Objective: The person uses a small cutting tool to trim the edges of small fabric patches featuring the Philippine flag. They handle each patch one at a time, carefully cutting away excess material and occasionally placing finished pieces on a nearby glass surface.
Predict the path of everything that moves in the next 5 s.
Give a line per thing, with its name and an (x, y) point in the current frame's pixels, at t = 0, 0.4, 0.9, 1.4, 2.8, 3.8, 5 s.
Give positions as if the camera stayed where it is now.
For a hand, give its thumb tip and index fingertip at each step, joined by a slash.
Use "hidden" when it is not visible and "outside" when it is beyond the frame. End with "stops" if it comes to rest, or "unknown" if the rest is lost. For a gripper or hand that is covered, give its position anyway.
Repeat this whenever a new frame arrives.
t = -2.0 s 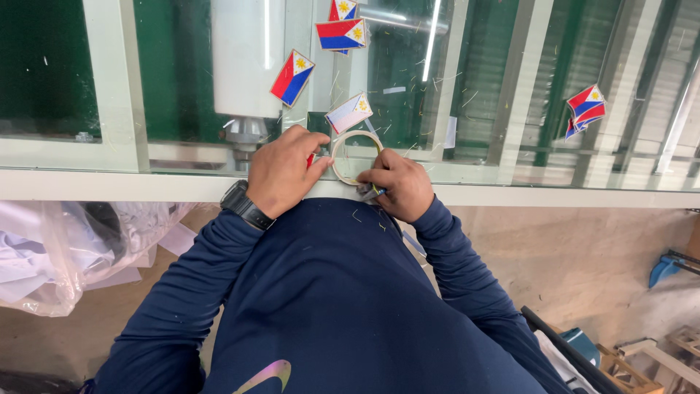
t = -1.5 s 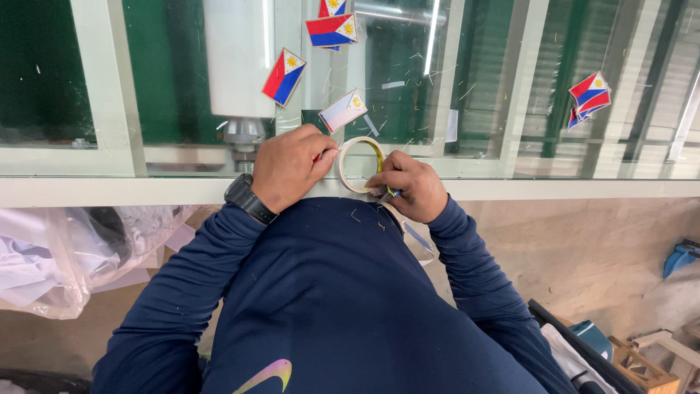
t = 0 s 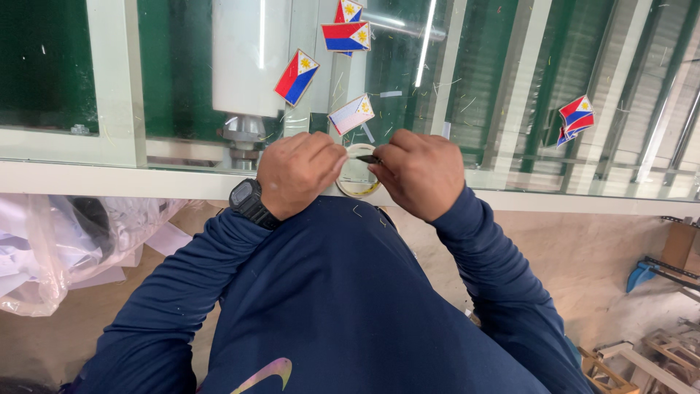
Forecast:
small thread snips: (374, 160) (391, 146) (410, 143) (396, 144) (431, 135) (370, 220) (360, 212)
Philippine flag patch: hidden (316, 175) (313, 174) (324, 178) (315, 189) (321, 193) (335, 183)
short white strip of tape: hidden (357, 150) (343, 131) (354, 146) (385, 142) (339, 185) (336, 183)
left hand: (342, 161)/(339, 154) (340, 149)/(340, 146) (330, 135)/(334, 137) (345, 144)/(344, 142) (316, 150)/(335, 145) (318, 175)/(345, 153) (336, 177)/(349, 149)
right hand: (371, 170)/(381, 159) (365, 162)/(364, 141) (388, 138)/(387, 153) (360, 149)/(366, 147) (393, 141)/(396, 138) (344, 192)/(347, 180) (339, 190)/(343, 176)

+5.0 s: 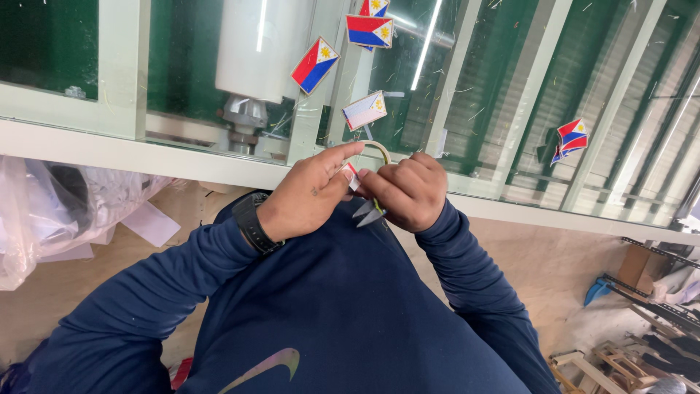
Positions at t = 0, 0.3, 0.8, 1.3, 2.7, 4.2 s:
small thread snips: (375, 210) (375, 200) (402, 182) (388, 180) (382, 189) (384, 192)
Philippine flag patch: (348, 178) (352, 177) (347, 187) (348, 190) (353, 191) (354, 193)
short white strip of tape: (351, 178) (355, 178) (360, 181) (361, 187) (366, 195) (365, 194)
left hand: (351, 173)/(365, 145) (346, 172)/(357, 142) (350, 167)/(376, 143) (351, 174)/(375, 144) (366, 210)/(393, 157) (362, 205)/(389, 151)
right hand: (355, 186)/(363, 172) (359, 185)/(371, 170) (397, 195)/(406, 170) (389, 194)/(389, 168) (390, 199)/(386, 176) (389, 202)/(388, 182)

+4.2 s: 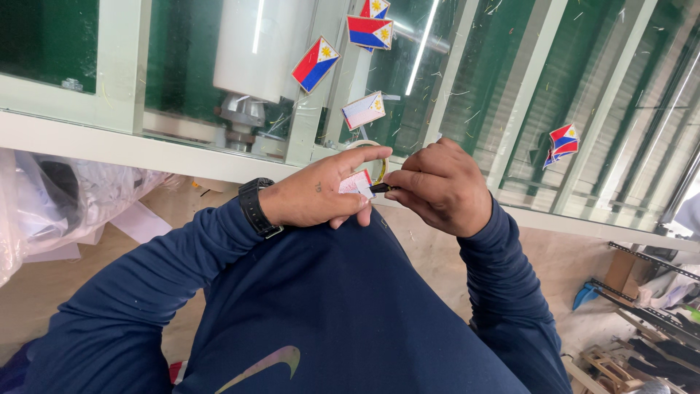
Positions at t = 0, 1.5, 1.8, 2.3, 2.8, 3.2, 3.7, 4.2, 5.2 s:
small thread snips: (385, 188) (425, 148) (398, 151) (387, 159) (378, 173) (404, 154) (391, 156) (403, 145) (433, 159)
Philippine flag patch: (354, 189) (343, 146) (349, 140) (352, 137) (349, 136) (353, 134) (359, 147) (374, 136) (400, 141)
left hand: (362, 202)/(389, 149) (342, 155)/(352, 90) (339, 159)/(353, 84) (347, 163)/(356, 81) (343, 164)/(352, 77) (341, 164)/(353, 74) (359, 162)/(358, 84) (359, 161)/(361, 146) (389, 163)/(387, 162)
right hand: (389, 199)/(389, 178) (390, 152)/(393, 149) (370, 162)/(363, 159) (365, 160)/(357, 155) (359, 164)/(359, 140) (368, 161)/(376, 152) (358, 161)/(359, 157) (388, 151)/(383, 162) (412, 164)/(401, 157)

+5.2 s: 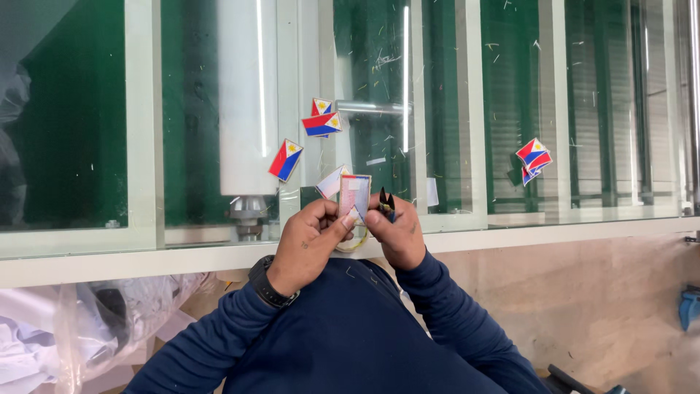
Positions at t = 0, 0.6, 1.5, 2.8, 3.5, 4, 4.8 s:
small thread snips: (386, 206) (372, 206) (375, 210) outside outside (477, 200) (385, 203)
Philippine flag patch: (354, 199) (345, 196) (351, 194) outside outside (468, 184) (541, 158)
Philippine flag patch: (285, 160) (285, 160) (285, 160) (285, 160) (285, 160) (285, 160) (274, 144)
left hand: (349, 220)/(350, 219) (342, 218)/(339, 203) (341, 202)/(343, 208) unknown
right hand: (369, 215)/(361, 211) (355, 208)/(354, 213) (354, 212)/(357, 214) outside outside (463, 193)/(484, 185) (370, 205)/(366, 191)

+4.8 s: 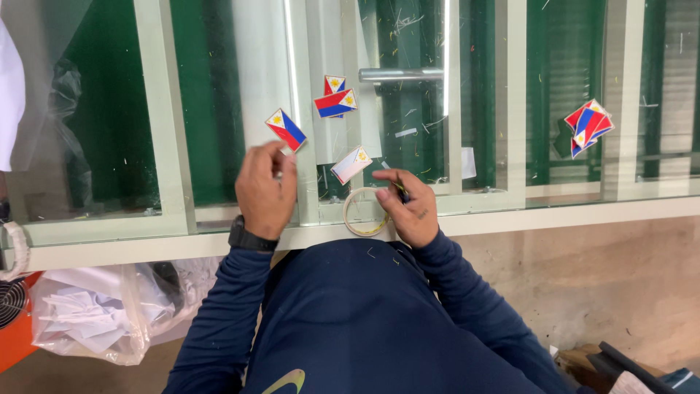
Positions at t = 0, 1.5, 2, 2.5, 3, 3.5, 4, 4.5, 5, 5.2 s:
small thread snips: (399, 189) (410, 174) (432, 152) (385, 172) (434, 143) (379, 170) (391, 161) (415, 151) (396, 171) (422, 160)
Philippine flag patch: (285, 130) (362, 198) (356, 191) (354, 171) (354, 173) (348, 181) (344, 176) (330, 178) (337, 178) (335, 182)
left hand: (291, 156)/(282, 143) (348, 202)/(347, 200) (337, 201)/(334, 201) (330, 184)/(334, 183) (338, 191)/(332, 188) (346, 189)/(341, 188) (338, 178)/(337, 185) (329, 183)/(329, 179) (334, 185)/(331, 182) (334, 188)/(331, 182)
right hand: (383, 192)/(380, 176) (383, 182)/(385, 171) (405, 154)/(396, 157) (364, 176)/(364, 168) (401, 142)/(395, 142) (357, 177)/(361, 179) (371, 167)/(372, 165) (387, 165)/(379, 164) (374, 184)/(372, 183) (387, 171)/(383, 174)

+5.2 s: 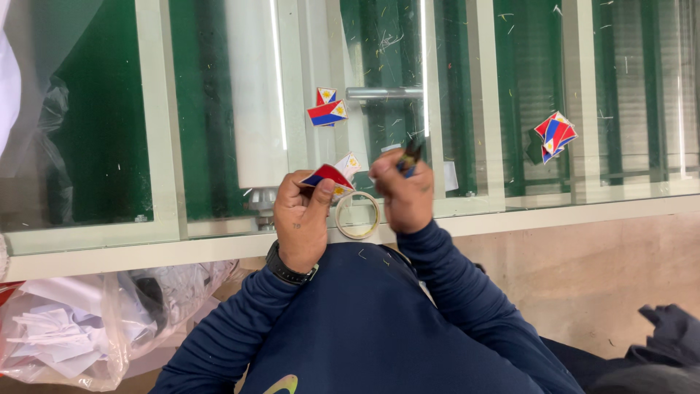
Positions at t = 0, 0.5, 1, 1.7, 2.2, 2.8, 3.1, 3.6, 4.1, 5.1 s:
small thread snips: (410, 156) (413, 157) (405, 152) (414, 138) (393, 193) (383, 192) (384, 194) (382, 192) (381, 188) (410, 130)
Philippine flag patch: (328, 182) (337, 186) (339, 187) (347, 190) (337, 177) (343, 187) (344, 186) (343, 185) (347, 186) (359, 195)
left hand: (329, 183)/(326, 178) (338, 187)/(332, 185) (339, 186)/(338, 189) (343, 189)/(345, 192) (339, 182)/(334, 170) (345, 194)/(340, 182) (347, 192)/(344, 183) (347, 192)/(344, 183) (351, 192)/(349, 183) (359, 196)/(358, 185)
right hand: (378, 168)/(374, 172) (382, 165)/(377, 167) (380, 164)/(371, 157) (418, 140)/(391, 130) (390, 201)/(388, 185) (381, 203)/(376, 186) (379, 204)/(377, 188) (377, 202)/(376, 186) (376, 198)/(375, 181) (400, 144)/(382, 129)

